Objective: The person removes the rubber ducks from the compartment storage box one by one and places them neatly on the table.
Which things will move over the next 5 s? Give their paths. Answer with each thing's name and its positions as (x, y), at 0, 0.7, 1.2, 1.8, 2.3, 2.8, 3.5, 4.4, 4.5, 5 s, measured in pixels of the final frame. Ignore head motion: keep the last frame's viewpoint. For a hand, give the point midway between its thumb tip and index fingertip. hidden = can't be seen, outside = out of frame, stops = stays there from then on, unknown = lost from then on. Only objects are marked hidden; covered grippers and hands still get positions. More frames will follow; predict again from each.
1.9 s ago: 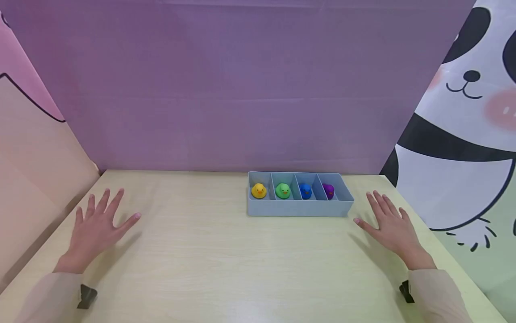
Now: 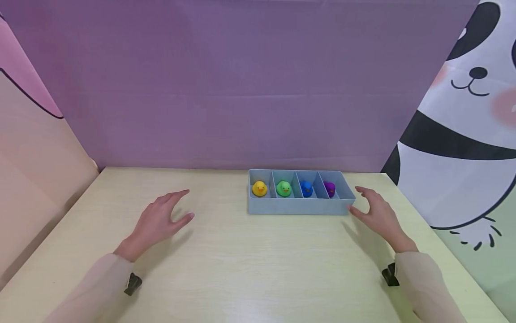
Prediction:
left hand: (203, 202) (225, 194) (236, 187) (251, 185) (261, 187) (265, 187) (265, 188) (261, 190) (261, 189) (255, 190)
right hand: (359, 196) (355, 191) (353, 189) (352, 190) (352, 190) (351, 190) (352, 190) (348, 191) (348, 190) (343, 192)

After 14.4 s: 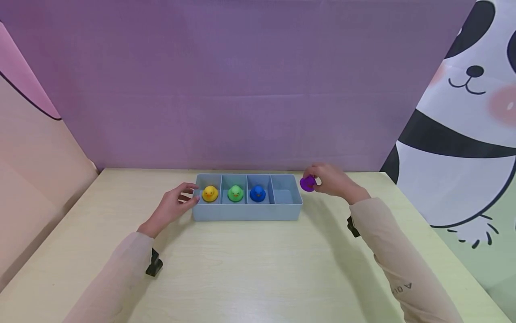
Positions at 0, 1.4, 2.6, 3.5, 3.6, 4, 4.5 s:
purple rubber duck: (308, 183) (312, 202) (311, 203) (311, 203) (311, 203) (311, 203) hidden
right hand: (317, 184) (321, 200) (318, 188) (297, 183) (295, 184) (281, 184) (271, 187)

